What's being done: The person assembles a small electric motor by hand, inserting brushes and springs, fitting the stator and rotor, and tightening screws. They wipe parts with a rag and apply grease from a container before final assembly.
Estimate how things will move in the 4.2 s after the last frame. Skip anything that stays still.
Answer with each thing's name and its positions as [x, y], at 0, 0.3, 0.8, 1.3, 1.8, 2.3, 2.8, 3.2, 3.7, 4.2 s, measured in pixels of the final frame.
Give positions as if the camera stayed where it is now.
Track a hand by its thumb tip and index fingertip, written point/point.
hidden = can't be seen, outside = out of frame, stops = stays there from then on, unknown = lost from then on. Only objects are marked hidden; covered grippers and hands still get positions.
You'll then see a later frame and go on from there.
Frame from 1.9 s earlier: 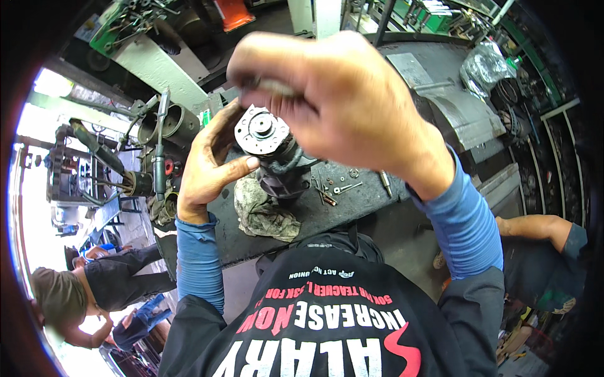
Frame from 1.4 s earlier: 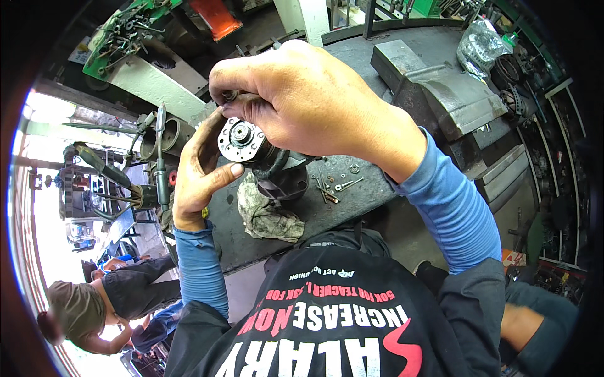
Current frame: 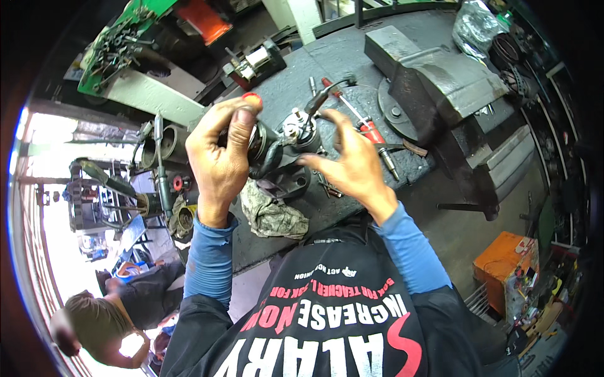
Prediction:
starter motor with solenoid and brush plate: [269, 151] [271, 146] [272, 151] [265, 145] [267, 143] [246, 141] [257, 140] [257, 143] stops
left hand: [248, 115]/[248, 101] [257, 117]/[260, 122] [261, 133]/[265, 135] [237, 115]/[254, 109] [224, 109]/[245, 110] [267, 176]/[230, 93] [263, 172]/[250, 108] [276, 163]/[239, 119] [272, 176]/[237, 114] [266, 188]/[245, 134]
right hand: [312, 160]/[331, 122] [295, 151]/[308, 111] [296, 154]/[309, 112] [292, 156]/[308, 113] [291, 157]/[306, 113] [308, 158]/[321, 120] outside/[232, 13] [294, 1]/[261, 27] [302, 53]/[301, 60] [344, 184]/[347, 149]

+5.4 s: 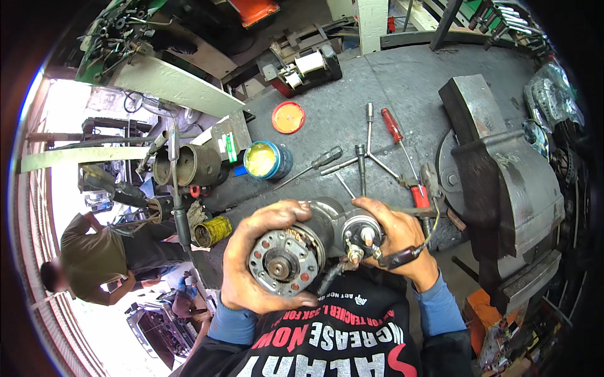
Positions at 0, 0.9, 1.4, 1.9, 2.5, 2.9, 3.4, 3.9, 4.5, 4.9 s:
starter motor with solenoid and brush plate: [307, 247] [327, 221] [334, 225] [345, 220] [321, 248] [319, 255] [317, 253] [327, 243] [332, 249] [322, 254]
left hand: [308, 318]/[282, 207] [321, 262]/[320, 200] [315, 270]/[330, 205] [322, 271]/[338, 207] [328, 271]/[338, 210] [329, 279]/[329, 212] [330, 272]/[330, 212] [323, 270]/[303, 200] [333, 270]/[308, 205] [327, 276]/[314, 208]
right hand: [354, 255]/[358, 199] [351, 249]/[362, 202] [354, 257]/[364, 221] [357, 254]/[367, 221] [302, 267]/[321, 216] [309, 260]/[323, 221] [308, 266]/[310, 226] [301, 331]/[334, 209] [349, 299]/[370, 228] [327, 312]/[352, 246]

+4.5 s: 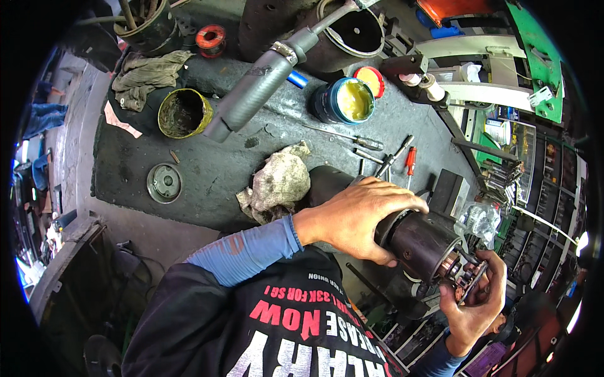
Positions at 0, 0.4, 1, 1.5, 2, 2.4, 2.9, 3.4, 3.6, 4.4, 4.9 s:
starter motor with solenoid and brush plate: [423, 247] [423, 250] [418, 246] [414, 239] [418, 246] [421, 244] [412, 239] [417, 244] [419, 244] [421, 245] [425, 246]
left hand: [385, 258]/[425, 206] [383, 262]/[427, 211] [376, 261]/[416, 187] [370, 257]/[405, 185] [378, 267]/[412, 185] [374, 268]/[405, 183] [371, 263]/[401, 178] [385, 262]/[419, 189] [388, 261]/[421, 192] [390, 258]/[420, 211] [391, 262]/[439, 214]
right hand: [440, 287]/[480, 253] [432, 295]/[477, 259] [424, 295]/[472, 255] [415, 287]/[461, 249] [421, 301]/[472, 257] [425, 288]/[476, 254] [418, 285]/[466, 249] [418, 289]/[475, 238] [426, 284]/[482, 247] [427, 282]/[474, 244] [409, 283]/[478, 229]

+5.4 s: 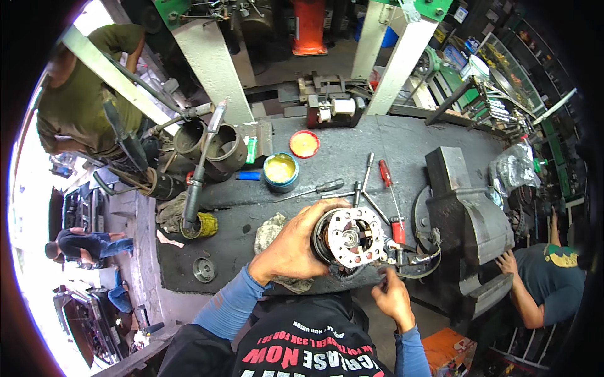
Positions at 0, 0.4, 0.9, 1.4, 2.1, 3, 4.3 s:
starter motor with solenoid and brush plate: [349, 240] [345, 240] [346, 248] [344, 241] [326, 241] [328, 236] [341, 240]
thin black-handled screwdriver: [400, 247] [416, 244] [515, 245] [451, 225] hidden hidden hidden
left hand: [336, 266]/[343, 204] [320, 298]/[323, 188] [351, 284]/[364, 214] [343, 280]/[345, 200] [344, 277]/[341, 197] [344, 275]/[353, 195] [347, 274]/[362, 208]
right hand: [376, 289]/[381, 273] [428, 253]/[427, 242] [556, 262]/[558, 237] [501, 213]/[494, 180] [427, 264]/[447, 237] [371, 265]/[368, 245] [382, 264]/[377, 248]

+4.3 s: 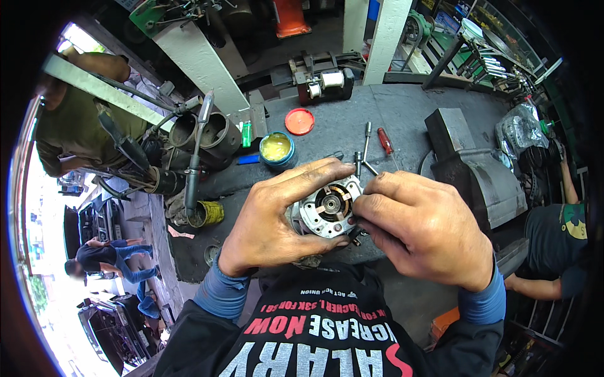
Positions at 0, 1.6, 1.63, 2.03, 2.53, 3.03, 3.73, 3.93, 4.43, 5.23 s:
starter motor with solenoid and brush plate: [327, 207] [344, 210] [344, 211] [348, 210] [352, 215] [359, 220] [341, 225] [345, 228] [343, 211] [334, 216]
left hand: [340, 244]/[346, 172] [317, 267]/[342, 209] [317, 267]/[343, 208] [324, 265]/[338, 214] [348, 248]/[362, 214] [340, 264]/[346, 231] [341, 258]/[355, 191] [346, 253]/[365, 189] [347, 247]/[354, 163] [346, 245]/[351, 186]
right hand: [374, 230]/[362, 211] [335, 265]/[331, 223] [336, 265]/[331, 224] [351, 259]/[344, 225] [364, 236]/[361, 204] [370, 258]/[356, 228] [340, 272]/[350, 235] [344, 265]/[349, 230] [358, 249]/[380, 192] [364, 214]/[368, 195]

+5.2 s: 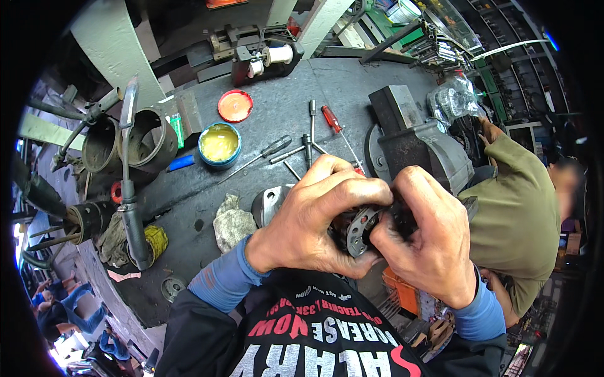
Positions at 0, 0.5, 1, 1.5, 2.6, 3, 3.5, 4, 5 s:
starter motor with solenoid and brush plate: [357, 228] [355, 234] [351, 232] [352, 231] [354, 225] [351, 227] [356, 224] [340, 222] [342, 219]
left hand: [366, 251]/[386, 197] [363, 255]/[388, 209] [362, 256]/[381, 194] [368, 262]/[390, 177] [365, 257]/[378, 201] [362, 257]/[377, 204] [365, 257]/[379, 203] [357, 256]/[362, 205] [356, 251]/[358, 196]
right hand: [389, 220]/[399, 202] [389, 227]/[393, 200] [392, 235]/[375, 210] [394, 232]/[378, 209] [389, 225]/[407, 196] [388, 222]/[400, 201] [386, 223]/[401, 200] [365, 222]/[375, 188] [369, 214]/[376, 184]

